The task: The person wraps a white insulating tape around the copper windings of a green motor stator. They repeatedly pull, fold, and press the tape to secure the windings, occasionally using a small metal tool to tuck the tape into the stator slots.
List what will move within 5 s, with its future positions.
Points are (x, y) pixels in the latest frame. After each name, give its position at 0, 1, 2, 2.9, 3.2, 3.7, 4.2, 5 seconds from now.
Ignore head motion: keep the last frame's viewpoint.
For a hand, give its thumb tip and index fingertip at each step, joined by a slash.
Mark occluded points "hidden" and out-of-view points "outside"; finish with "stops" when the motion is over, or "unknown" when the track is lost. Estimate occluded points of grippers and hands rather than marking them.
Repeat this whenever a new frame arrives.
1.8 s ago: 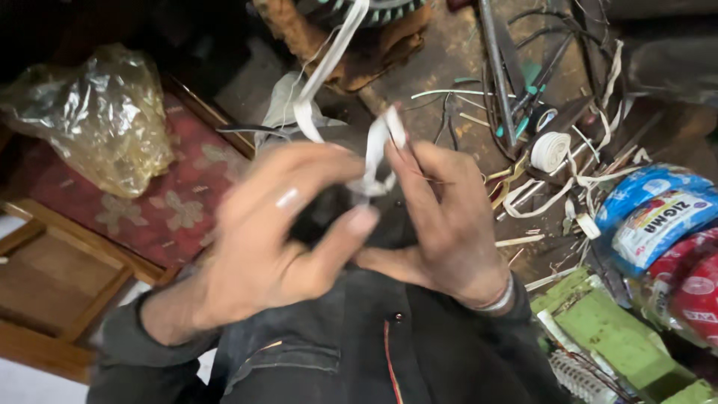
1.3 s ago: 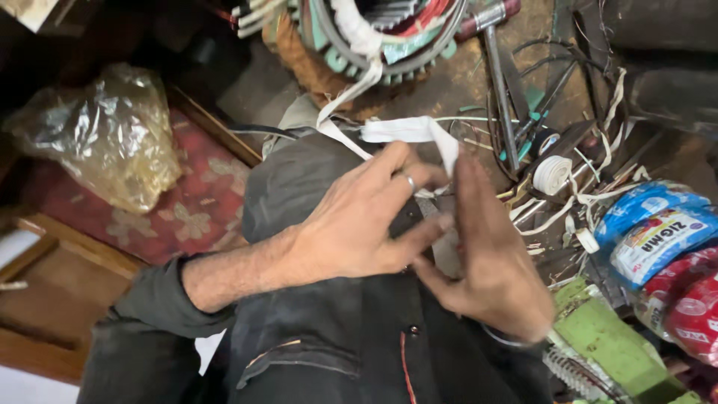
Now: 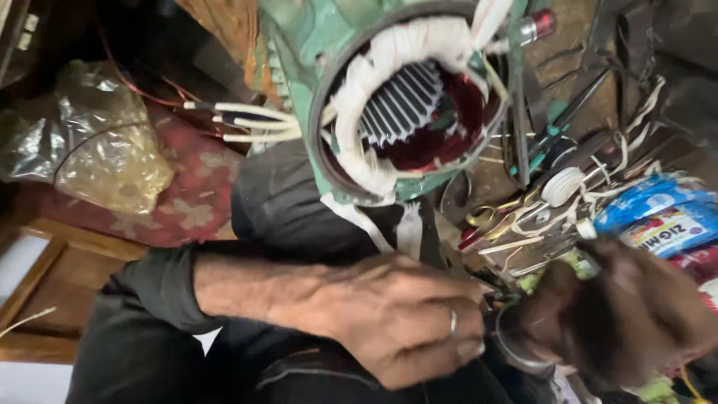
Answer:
white cloth tape strip: (376, 233) (415, 260) (372, 232) (355, 257) (365, 240) (346, 256) (355, 262) (357, 266)
thin copper wire needle: (494, 294) (479, 237) (380, 194) (363, 200) (376, 183) (360, 211) (364, 205) (430, 316)
left hand: (465, 356)/(472, 340) (510, 350)/(536, 345) (389, 245)/(358, 244) (383, 209)/(364, 194) (366, 196)/(355, 188) (350, 183)/(345, 181) (360, 220)/(352, 198) (496, 334)/(492, 316)
right hand: (617, 323)/(611, 302) (506, 260)/(488, 214) (456, 204)/(432, 177) (445, 174)/(440, 143) (440, 146)/(438, 113) (420, 159)/(428, 129) unknown

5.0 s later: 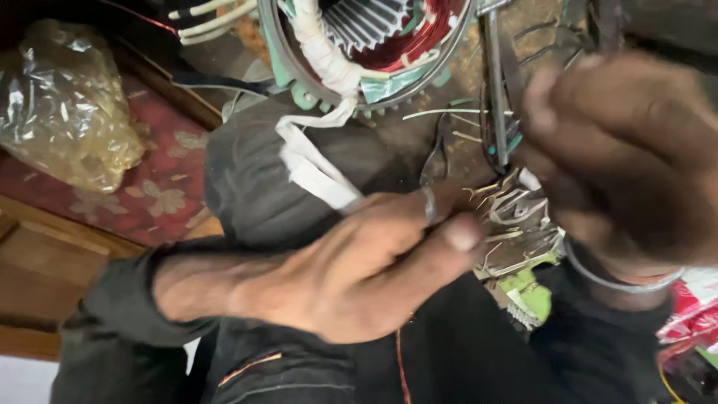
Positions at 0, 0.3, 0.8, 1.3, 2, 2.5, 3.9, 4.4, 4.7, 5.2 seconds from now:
white cloth tape strip: (314, 171) (235, 142) (270, 156) (251, 109) (349, 196) (351, 197) (283, 175) (313, 146) (309, 110) (391, 132)
thin copper wire needle: (397, 254) (421, 300) (362, 243) (323, 206) (515, 222) (475, 180) (302, 114) (290, 97) (372, 101) (476, 107)
left hand: (464, 248)/(459, 226) (360, 293)/(359, 280) (371, 263)/(352, 255) (318, 242)/(321, 243) (464, 295)/(497, 289) (456, 282)/(493, 280) (312, 186)/(326, 150) (369, 101)/(355, 102) (355, 110)/(342, 113) (407, 187)/(403, 149)
right hand: (538, 190)/(535, 148) (549, 322)/(518, 320) (427, 260)/(426, 249) (625, 264)/(611, 275) (491, 158)/(510, 138) (465, 148)/(474, 101) (397, 108)/(386, 86) unknown

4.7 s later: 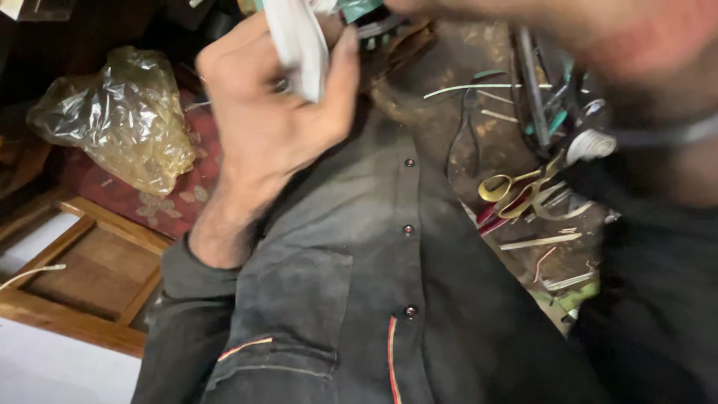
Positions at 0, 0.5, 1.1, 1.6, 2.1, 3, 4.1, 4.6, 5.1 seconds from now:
white cloth tape strip: (298, 47) (354, 16) (387, 14) outside (406, 5) outside outside outside outside
thin copper wire needle: (368, 43) (491, 52) hidden hidden hidden hidden hidden hidden hidden
left hand: (347, 49)/(332, 49) (377, 81)/(377, 47) (357, 73)/(363, 31) (389, 38)/(404, 9) (330, 50)/(378, 1) (340, 42)/outside (333, 68)/(342, 50) (325, 62)/(319, 60) (310, 59)/(348, 30)

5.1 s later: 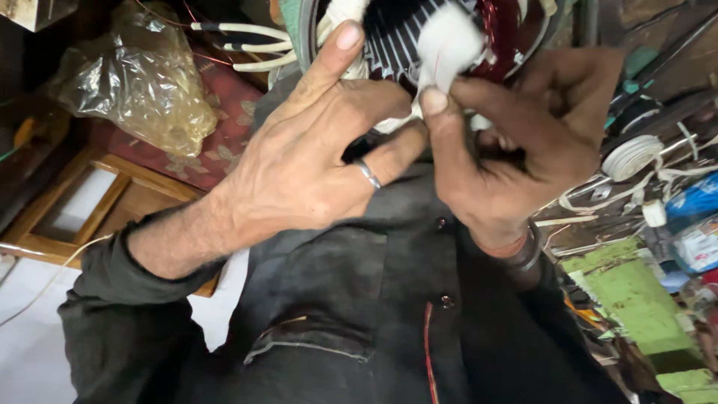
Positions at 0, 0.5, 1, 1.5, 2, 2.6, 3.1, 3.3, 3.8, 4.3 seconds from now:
white cloth tape strip: (447, 47) (434, 50) (428, 46) (476, 140) (470, 109) (454, 166) (437, 202) (412, 209) (415, 152) (500, 153)
left hand: (364, 136)/(407, 122) (372, 151)/(402, 99) (400, 130)/(411, 79) (404, 133)/(424, 66) (419, 76)/(424, 35) (420, 68)/(417, 42) (411, 101)/(415, 61) (401, 94)/(411, 53) (409, 110)/(418, 94) (400, 163)/(410, 144)
right hand: (437, 102)/(462, 89) (435, 66)/(464, 68) (471, 110)/(504, 91) (506, 200)/(508, 192) (475, 125)/(459, 133) (563, 144)/(522, 166) (521, 229)/(485, 231) (474, 230)/(452, 232) (469, 85)/(477, 124) (471, 142)/(480, 169)

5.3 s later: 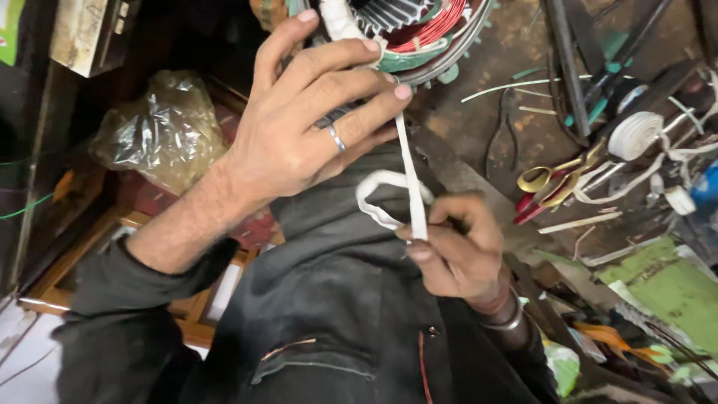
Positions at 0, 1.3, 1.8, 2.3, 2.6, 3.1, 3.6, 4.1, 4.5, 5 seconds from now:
white cloth tape strip: (413, 191) (401, 182) (388, 132) (389, 155) (480, 193) (515, 176) (484, 248) (508, 222) (510, 227) (494, 263)
left hand: (368, 133)/(394, 99) (364, 146)/(368, 147) (362, 150)/(369, 140) (363, 108)/(371, 111) (401, 123)/(419, 109) (414, 159)/(422, 160) (435, 194)/(428, 183) (433, 190)/(413, 177) (463, 193)/(400, 166) (525, 224)/(419, 198)
right hand: (406, 235)/(408, 222) (476, 185)/(451, 184) (420, 134)/(405, 116) (445, 201)/(445, 154) (536, 283)/(559, 262) (622, 198)/(643, 184) (544, 300)/(518, 295) (573, 265)/(595, 270) (610, 255)/(610, 246) (558, 301)/(558, 291)

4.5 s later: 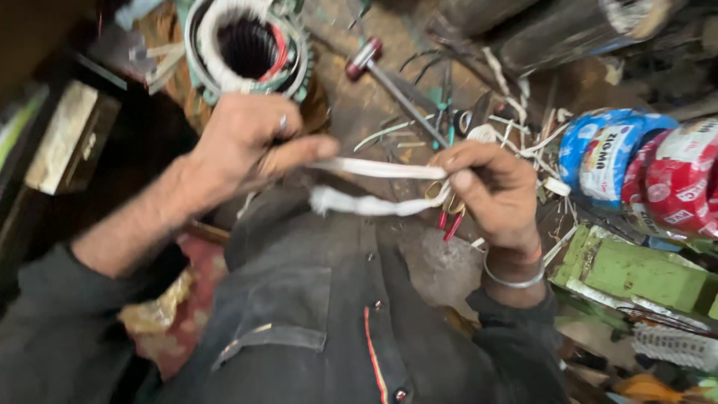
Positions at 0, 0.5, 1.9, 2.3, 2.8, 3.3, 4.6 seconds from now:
white cloth tape strip: (376, 171) (374, 198) (407, 217) (416, 211) (357, 251) (309, 191) (234, 158)
thin copper wire needle: hidden hidden hidden hidden (525, 268) (429, 240) (366, 205)
left hand: (328, 150)/(284, 148) (357, 136)/(299, 159) (340, 212)/(374, 185) (352, 211)/(376, 183) (321, 268)/(326, 248) (399, 275)/(393, 205) (320, 192)/(306, 228)
right hand: (453, 171)/(449, 166) (444, 224)/(443, 220) (560, 305)/(560, 298) (593, 319)/(591, 311) (548, 270)/(527, 265) (448, 233)/(436, 235) (453, 166)/(449, 194)

